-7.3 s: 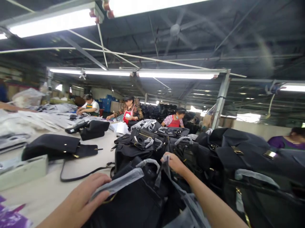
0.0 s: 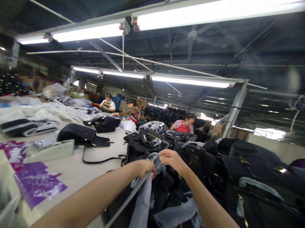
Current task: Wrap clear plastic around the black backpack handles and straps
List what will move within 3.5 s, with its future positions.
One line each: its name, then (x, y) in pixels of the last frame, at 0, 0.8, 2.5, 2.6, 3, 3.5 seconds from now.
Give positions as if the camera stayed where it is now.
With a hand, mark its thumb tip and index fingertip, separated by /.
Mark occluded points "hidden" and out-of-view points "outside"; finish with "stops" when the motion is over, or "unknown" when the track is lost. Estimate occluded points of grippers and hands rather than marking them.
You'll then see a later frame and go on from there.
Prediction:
black backpack with plastic-wrapped straps: (141, 193) (134, 194) (129, 201) (132, 199) (135, 192) (139, 187)
left hand: (162, 167)/(161, 170) (125, 173)/(126, 176) unknown
right hand: (159, 157)/(159, 154) (161, 171)/(161, 176) (162, 175)/(165, 176) (162, 175)/(165, 175) (162, 173)/(162, 171) (160, 174)/(152, 176)

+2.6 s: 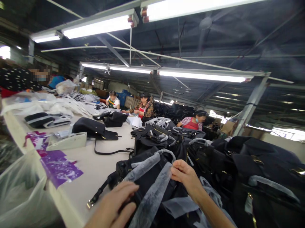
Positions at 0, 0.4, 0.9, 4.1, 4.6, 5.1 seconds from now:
black backpack with plastic-wrapped straps: (142, 187) (144, 182) (148, 177) (159, 178) (145, 177) (145, 191)
left hand: (137, 198)/(142, 183) (160, 179)/(165, 188) (156, 182)/(159, 187) (164, 178)/(161, 172) unknown
right hand: (171, 167)/(173, 168) (170, 167)/(170, 164) (168, 167)/(161, 168) (163, 161)/(161, 160) (159, 171)/(159, 158) unknown

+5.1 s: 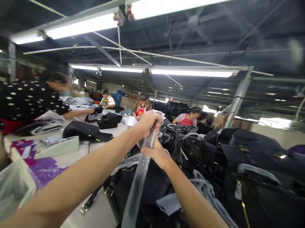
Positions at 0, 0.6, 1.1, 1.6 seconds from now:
black backpack with plastic-wrapped straps: (136, 190) (146, 177) (145, 181) (149, 177)
left hand: (163, 121)/(160, 120) (161, 155)/(162, 155) (160, 158)/(159, 153) (158, 155)/(160, 157)

